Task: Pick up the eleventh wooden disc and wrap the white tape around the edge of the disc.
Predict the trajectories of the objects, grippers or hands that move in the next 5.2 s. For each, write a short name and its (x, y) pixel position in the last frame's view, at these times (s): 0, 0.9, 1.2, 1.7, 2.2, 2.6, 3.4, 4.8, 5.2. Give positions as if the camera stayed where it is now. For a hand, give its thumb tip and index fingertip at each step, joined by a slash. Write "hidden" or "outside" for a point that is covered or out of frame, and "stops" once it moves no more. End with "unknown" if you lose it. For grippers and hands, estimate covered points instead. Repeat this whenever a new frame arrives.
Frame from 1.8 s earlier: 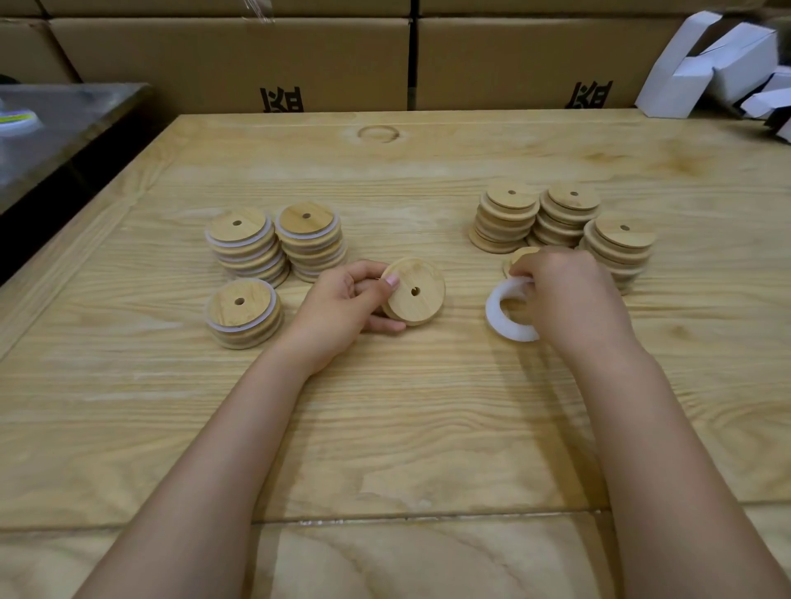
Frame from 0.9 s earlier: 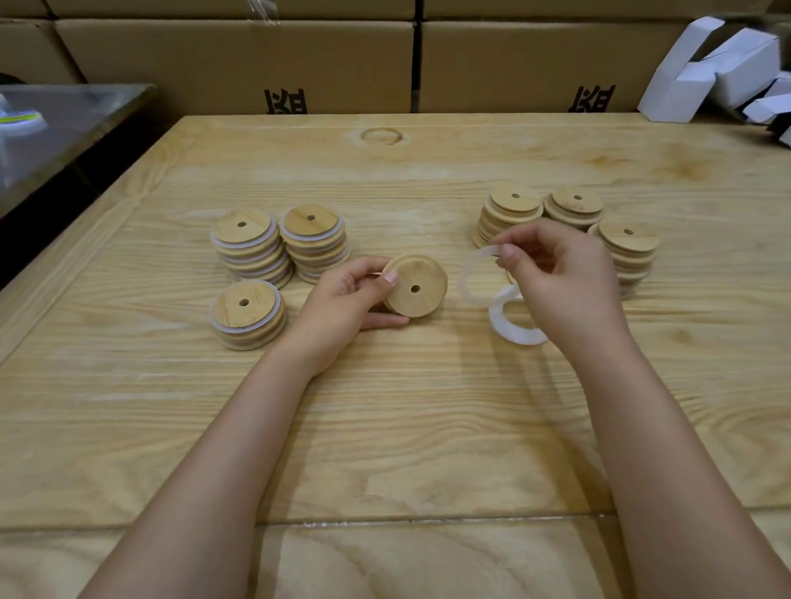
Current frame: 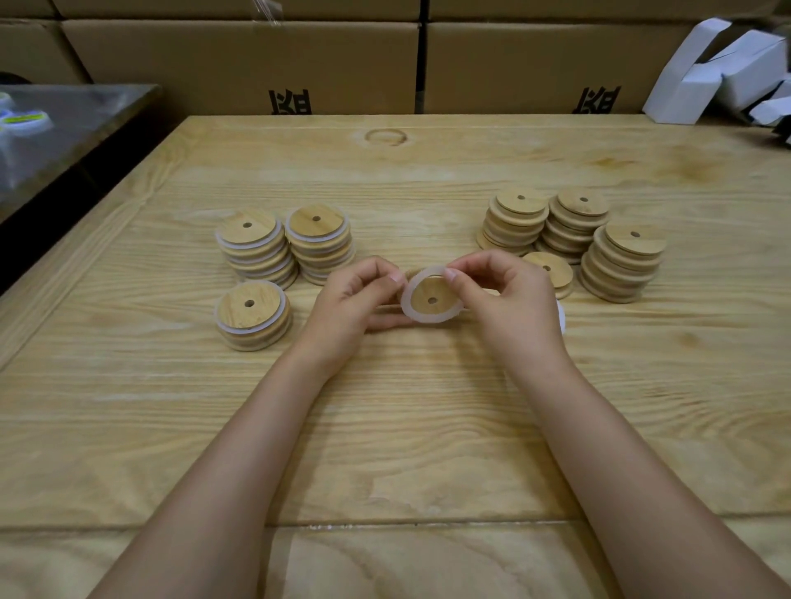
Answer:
wooden disc with center hole: (431, 298) (429, 295) (426, 295) (421, 290) (408, 275) (407, 273) (410, 289) (406, 290) (402, 287)
translucent white ring: (431, 294) (429, 295) (428, 295) (421, 289) (410, 275) (407, 274) (409, 290) (405, 293) (402, 290)
left hand: (404, 278)/(407, 288) (399, 284)/(395, 289) (401, 283)/(396, 286) (398, 291)/(387, 287) (384, 279)/(368, 279) (381, 276)/(366, 275) (404, 288)/(406, 269) (407, 280)/(408, 263) (400, 278)/(400, 259)
right hand: (444, 267)/(445, 270) (446, 270)/(448, 271) (448, 272)/(447, 273) (438, 277)/(449, 274) (444, 272)/(447, 275) (438, 273)/(444, 275) (432, 273)/(439, 276) (428, 275)/(435, 276) (430, 280)/(430, 286)

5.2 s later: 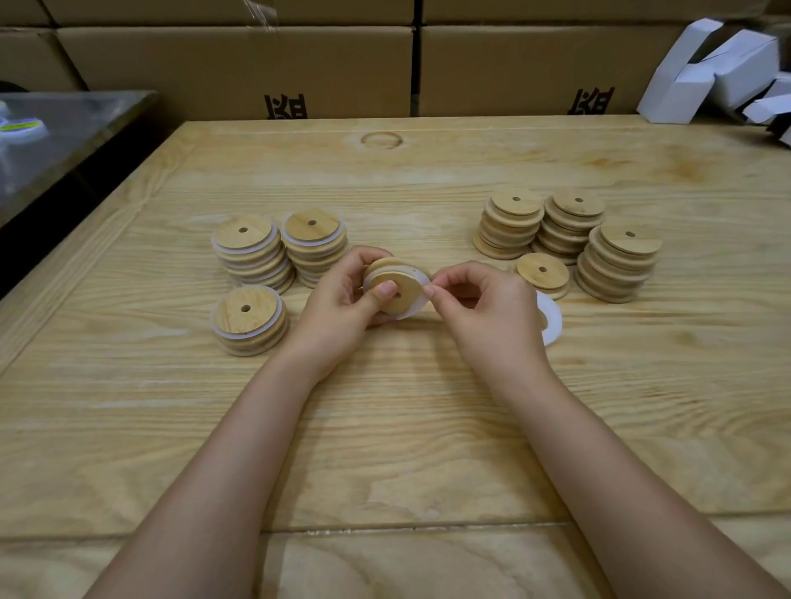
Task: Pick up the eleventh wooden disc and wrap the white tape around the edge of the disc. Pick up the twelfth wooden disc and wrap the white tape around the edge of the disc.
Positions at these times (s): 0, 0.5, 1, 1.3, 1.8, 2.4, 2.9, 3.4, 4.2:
wooden disc with center hole: (398, 290) (392, 287) (400, 290) (393, 284) (384, 283) (387, 281) (370, 285) (229, 281) (243, 297)
translucent white ring: (398, 293) (394, 290) (400, 291) (395, 286) (388, 283) (387, 283) (370, 288) (230, 285) (244, 299)
left hand: (396, 281)/(396, 262) (388, 278)/(390, 260) (395, 280)/(388, 264) (384, 270)/(382, 257) (379, 269)/(383, 258) (378, 263)/(391, 247) (353, 249)/(370, 245) (207, 252)/(206, 253) (224, 274)/(212, 248)
right hand: (426, 282)/(426, 289) (424, 282)/(426, 291) (423, 285)/(431, 292) (424, 284)/(426, 293) (418, 287)/(422, 295) (411, 286)/(408, 262) (391, 304)/(396, 281) (387, 326)/(381, 331) (405, 309)/(401, 315)

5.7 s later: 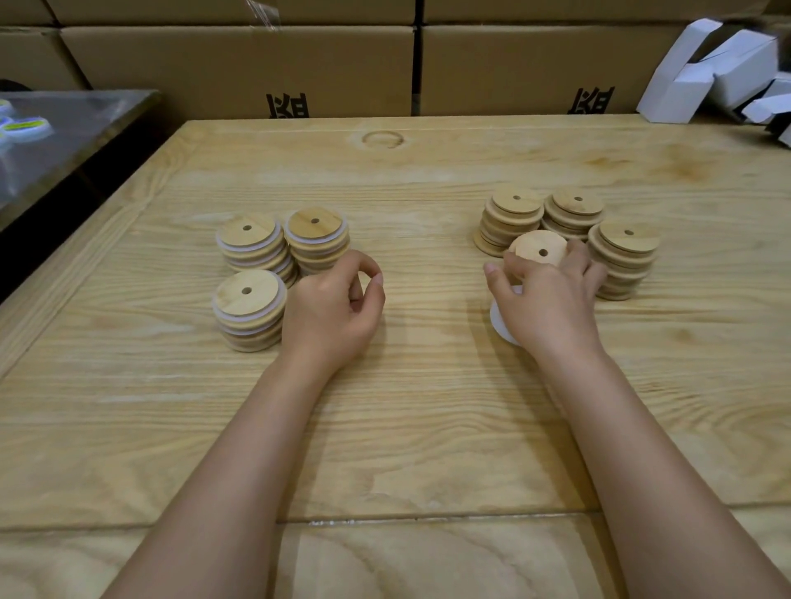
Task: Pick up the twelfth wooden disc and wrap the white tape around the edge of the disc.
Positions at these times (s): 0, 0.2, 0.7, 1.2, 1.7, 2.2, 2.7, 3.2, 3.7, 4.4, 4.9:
wooden disc with center hole: (541, 252) (547, 236) (395, 277) (393, 283) (391, 281) (397, 281) (409, 293) (418, 297) stops
translucent white ring: (519, 316) (519, 316) (519, 316) (523, 317) (527, 307) (504, 255) (413, 305) (418, 296) (420, 297) (417, 299) (418, 291)
left hand: (375, 277)/(374, 277) (383, 282)/(381, 284) (388, 270)/(402, 266) (388, 277)/(398, 266) (386, 276)/(396, 263) (385, 270)/(397, 240) (393, 264)/(395, 267) (399, 270)/(396, 277) (398, 273)/(395, 279) (395, 273)/(385, 285) (396, 291)/(397, 258)
right hand: (492, 262)/(501, 258) (495, 253)/(506, 236) (380, 352)/(364, 310) (527, 298)/(522, 284) (543, 271)/(539, 270) (532, 233)/(530, 236) (431, 283)/(431, 281) (436, 272)/(438, 272) (441, 272)/(441, 273) stops

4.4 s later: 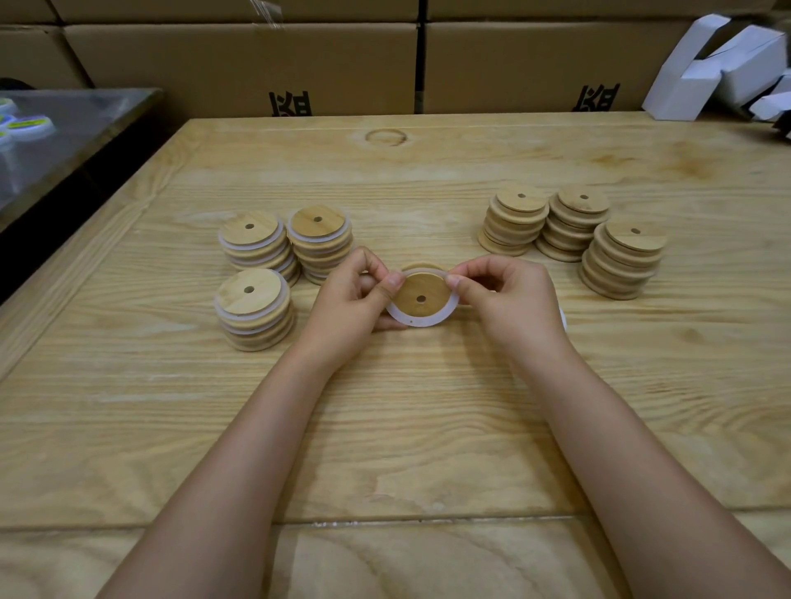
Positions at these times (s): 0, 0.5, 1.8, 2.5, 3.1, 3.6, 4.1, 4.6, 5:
wooden disc with center hole: (421, 295) (422, 293) (415, 277) (400, 275) (392, 275) (425, 313) (409, 288) (403, 286) (403, 282)
translucent white ring: (421, 298) (422, 290) (415, 279) (403, 278) (396, 279) (426, 314) (409, 290) (403, 288) (405, 282)
left hand: (398, 272)/(388, 284) (399, 289)/(400, 257) (407, 282)/(401, 268) (390, 258)/(394, 245) (378, 251)/(388, 249) (423, 302)/(425, 291) (401, 283)/(406, 268) (395, 283)/(399, 267) (390, 272)/(395, 261)
right hand: (447, 273)/(445, 277) (448, 276)/(445, 275) (449, 269)/(447, 265) (425, 277)/(432, 283) (416, 282)/(425, 285) (428, 276)/(428, 279) (433, 278)/(435, 279) stops

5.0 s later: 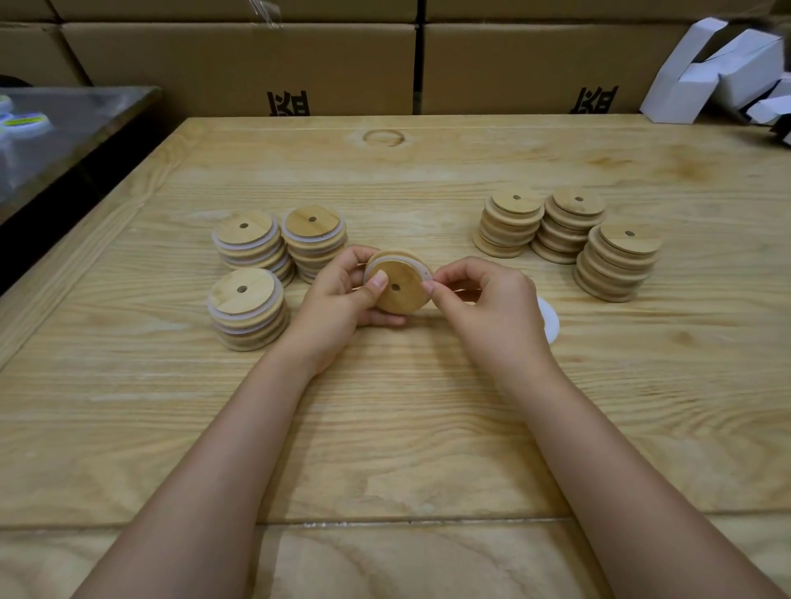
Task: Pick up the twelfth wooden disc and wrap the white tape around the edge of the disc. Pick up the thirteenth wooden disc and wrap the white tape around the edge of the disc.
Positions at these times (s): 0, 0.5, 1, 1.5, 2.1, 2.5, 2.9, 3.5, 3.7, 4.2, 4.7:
wooden disc with center hole: (397, 283) (398, 285) (399, 285) (385, 278) (201, 227) (238, 270) (239, 277) (232, 281) stops
translucent white ring: (398, 283) (400, 285) (401, 287) (386, 280) (202, 228) (238, 273) (239, 279) (233, 284) stops
wooden disc with center hole: (629, 236) (629, 236) (629, 236) (629, 236) (629, 236) (629, 236) (629, 236) (629, 236) (629, 236) (628, 235) (610, 221)
left hand: (384, 273)/(389, 262) (384, 273)/(391, 263) (390, 270)/(401, 255) (396, 273)/(397, 250) (234, 218)/(192, 196) (277, 274)/(224, 240) (273, 274)/(232, 246) (247, 243)/(214, 226) (340, 250)/(332, 229) (400, 308)/(405, 304) (399, 297)/(411, 294)
right hand: (423, 278)/(427, 286) (427, 277)/(434, 289) (428, 267)/(421, 258) (414, 281)/(410, 264) (409, 288)/(399, 292) (416, 288)/(404, 294) (417, 291)/(405, 299) (442, 273)/(434, 277) (526, 236)/(530, 219) (591, 254)/(633, 231) (590, 229)/(617, 226)

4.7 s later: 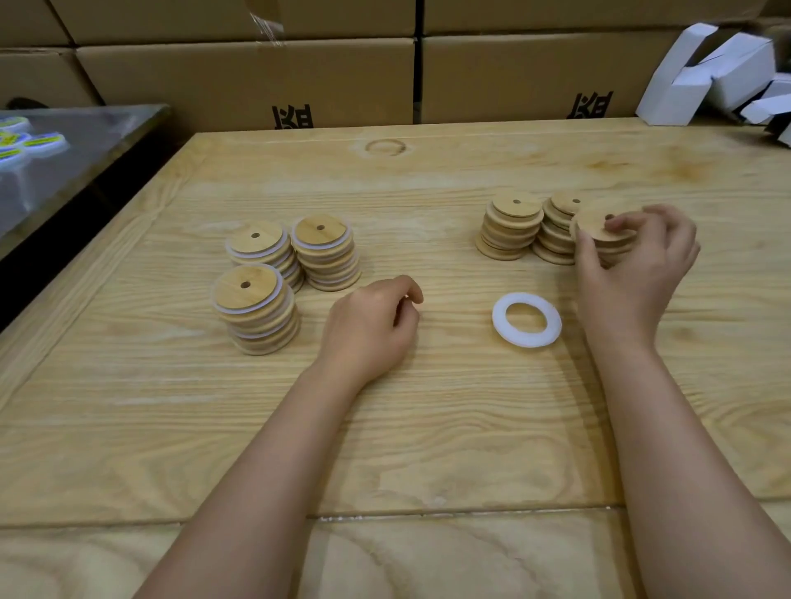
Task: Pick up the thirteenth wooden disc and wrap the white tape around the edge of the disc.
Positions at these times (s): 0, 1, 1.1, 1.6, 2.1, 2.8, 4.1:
wooden disc with center hole: (606, 222) (454, 272) (456, 274) (453, 273) (464, 283) (463, 287) (479, 252)
translucent white ring: (526, 320) (526, 320) (526, 320) (517, 300) (466, 281) (462, 283) (480, 246)
left hand: (405, 300)/(416, 297) (447, 273)/(453, 250) (450, 275)/(455, 248) (449, 272)/(449, 242) (462, 265)/(462, 257) (437, 265)/(435, 273) (426, 249)/(430, 259)
right hand: (587, 230)/(613, 227) (527, 287)/(507, 271) (526, 295)/(510, 278) (531, 275)/(527, 275) (485, 264)/(485, 261) (482, 261)/(484, 257) (504, 248)/(512, 245)

